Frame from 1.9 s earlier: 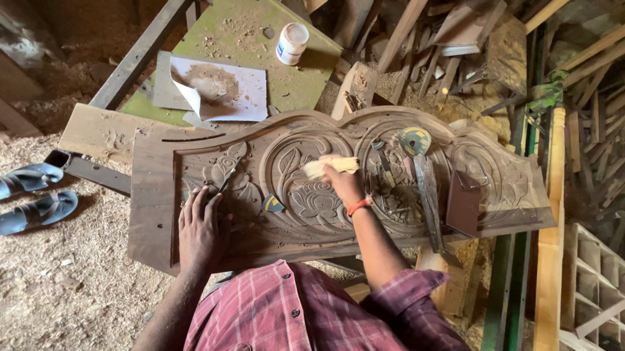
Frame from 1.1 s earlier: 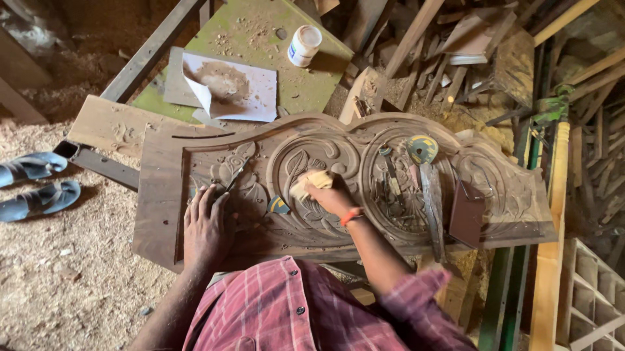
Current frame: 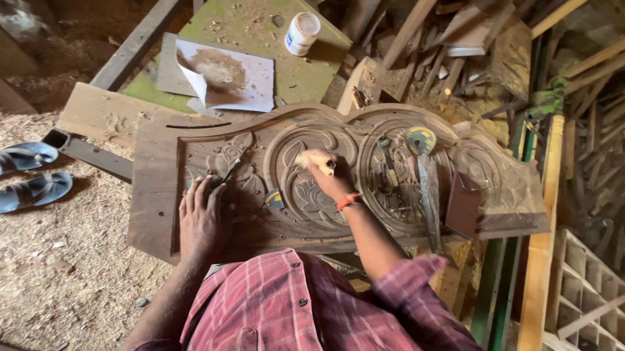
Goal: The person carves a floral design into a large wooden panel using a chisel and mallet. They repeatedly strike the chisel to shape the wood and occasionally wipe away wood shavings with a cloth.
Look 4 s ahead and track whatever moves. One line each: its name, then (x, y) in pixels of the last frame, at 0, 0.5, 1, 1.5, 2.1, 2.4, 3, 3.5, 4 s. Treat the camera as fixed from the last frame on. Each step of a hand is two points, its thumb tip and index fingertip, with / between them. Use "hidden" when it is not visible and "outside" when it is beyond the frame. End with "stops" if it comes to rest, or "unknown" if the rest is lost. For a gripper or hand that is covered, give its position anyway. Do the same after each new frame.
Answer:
pale fibrous stick brush: (318, 162) (322, 213) (358, 229) (372, 220) (366, 200) (371, 209) (355, 230) (360, 232) (378, 185)
left hand: (231, 206)/(222, 184) (234, 204)/(224, 181) (240, 212)/(237, 190) (288, 220)/(284, 194) (286, 225)/(288, 203) (288, 226)/(288, 207) (289, 225)/(290, 207) (289, 225)/(290, 205) (291, 214)/(288, 198)
right hand: (310, 162)/(307, 156) (306, 214)/(302, 213) (349, 236)/(344, 231) (365, 227)/(360, 223) (362, 199)/(357, 193) (369, 209)/(364, 205) (348, 226)/(341, 224) (357, 234)/(348, 235) (372, 181)/(366, 180)

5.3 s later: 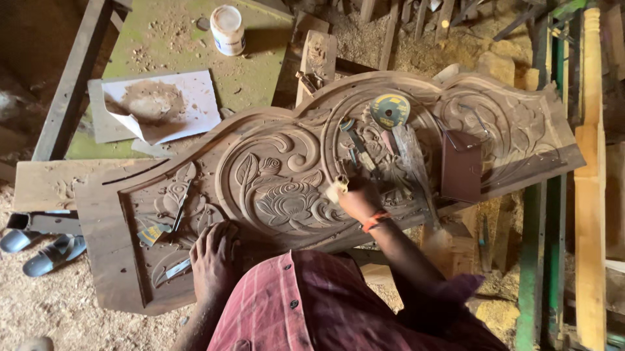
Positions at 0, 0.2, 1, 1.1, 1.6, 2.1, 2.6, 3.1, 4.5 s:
pale fibrous stick brush: (338, 188) (330, 166) (352, 210) (349, 202) (342, 207) (322, 210) (335, 228) (364, 188) (395, 168)
folded brown sandpaper piece: (349, 171) (349, 171) (349, 171) (349, 171) (349, 171) (349, 171) (349, 171) (349, 171) (329, 155)
left hand: (238, 243)/(231, 226) (236, 243)/(229, 226) (238, 244)/(230, 227) (237, 244)/(229, 227) (239, 244)/(231, 228) (238, 244)/(230, 227) (239, 244)/(232, 228) (238, 247)/(229, 230) (263, 256)/(263, 245)
right hand: (335, 182)/(337, 179) (323, 165)/(321, 160) (347, 204)/(341, 206) (344, 198)/(339, 199) (342, 201)/(336, 200) (311, 205)/(308, 203) (335, 224)/(329, 225) (364, 204)/(366, 202) (331, 159)/(328, 155)

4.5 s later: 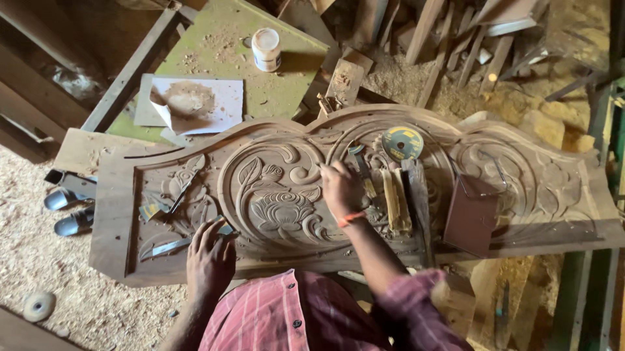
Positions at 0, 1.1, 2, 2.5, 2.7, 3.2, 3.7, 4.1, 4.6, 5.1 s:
folded brown sandpaper piece: (323, 168) hidden hidden hidden hidden hidden hidden hidden (263, 137) (255, 138)
left hand: (231, 243)/(234, 233) (233, 214)/(235, 197) (232, 217)/(235, 199) (231, 214)/(235, 198) (232, 217)/(235, 199) (233, 216)/(236, 197) (233, 216)/(236, 196) (233, 215)/(236, 198) (231, 210)/(233, 195) (231, 209)/(232, 192)
right hand: (324, 172)/(322, 168) (300, 154)/(293, 147) (281, 135)/(282, 137) (273, 127)/(270, 129) (237, 137)/(235, 142) (224, 143)/(231, 153) (239, 133)/(238, 139) (259, 137)/(258, 137) (272, 147)/(267, 143) (261, 143)/(256, 140)

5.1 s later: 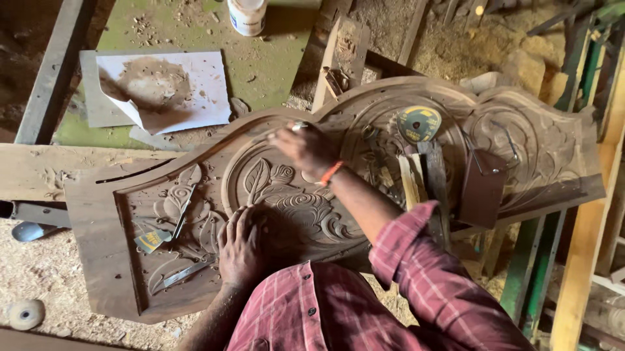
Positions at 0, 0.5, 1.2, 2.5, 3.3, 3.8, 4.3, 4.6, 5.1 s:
folded brown sandpaper piece: (272, 137) (300, 151) (270, 153) (302, 224) (222, 166) (224, 159) (225, 153) (226, 149) (221, 193)
left hand: (263, 229)/(260, 209) (266, 240)/(263, 213) (265, 241)/(264, 215) (300, 241)/(302, 222) (229, 164)/(220, 171) (228, 159)/(219, 161) (230, 175)/(218, 178) (232, 148)/(221, 152) (230, 152)/(220, 153)
right hand: (278, 140)/(271, 137) (302, 153)/(296, 147) (281, 153)/(273, 149) (306, 231)/(302, 226) (333, 213)/(336, 204) (334, 218)/(336, 209) stops

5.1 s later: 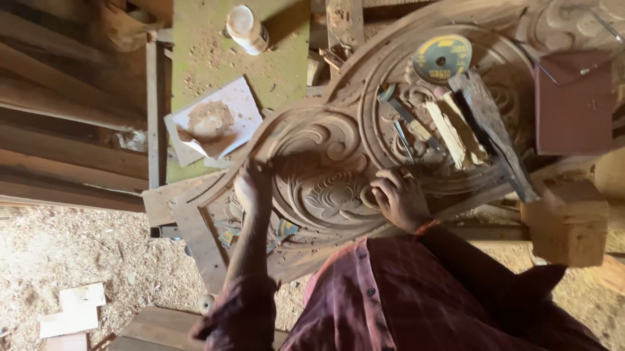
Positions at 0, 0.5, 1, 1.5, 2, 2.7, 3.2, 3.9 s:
dark wooden mallet stick: (493, 134) (493, 134) (493, 134) (493, 134) (493, 134) (493, 134) (493, 134) (519, 111)
thin metal chisel: (239, 213) (239, 213) (239, 213) (239, 213) (239, 213) hidden hidden (309, 133)
folded brown sandpaper piece: (266, 198) (273, 236) (282, 253) (288, 241) (269, 220) (277, 220) stops
left hand: (266, 162)/(260, 166) (274, 232)/(269, 240) (279, 254)/(284, 243) (290, 244)/(287, 246) (258, 230)/(252, 225) (247, 214)/(237, 215) (245, 185)/(245, 192) (305, 138)/(306, 134)
right hand: (374, 191)/(373, 183) (372, 189)/(371, 182) (372, 189)/(372, 183) (377, 199)/(375, 191) (443, 298)/(440, 293) (436, 308)/(434, 309) (532, 250)/(539, 256) (532, 164)/(559, 140)

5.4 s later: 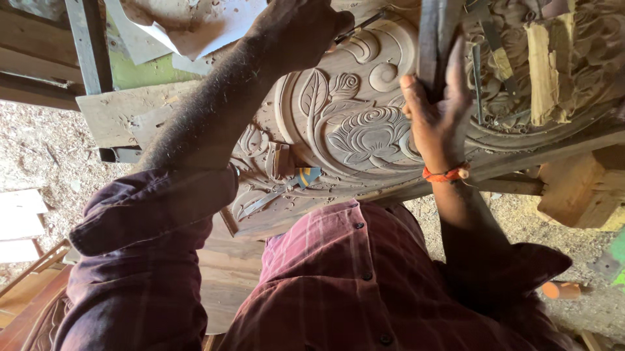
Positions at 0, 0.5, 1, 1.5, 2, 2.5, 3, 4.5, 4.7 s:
dark wooden mallet stick: (436, 44) (454, 56) (448, 63) (413, 55) (443, 59) (409, 56) (448, 62) (448, 61) (411, 56)
left hand: (335, 39)/(342, 27) (343, 29)/(346, 22) (339, 34)/(349, 25) (341, 31)/(352, 23) (346, 32)/(351, 27) (336, 32)/(349, 24) (339, 31)/(346, 23) (338, 41)/(344, 32) (344, 38)/(345, 31)
right hand: (410, 77)/(465, 34) (438, 65)/(449, 55) (416, 83)/(465, 38) (390, 101)/(440, 51) (408, 94)/(441, 64) (396, 102)/(443, 54) (412, 89)/(472, 54) (410, 88)/(453, 54) (390, 96)/(427, 58)

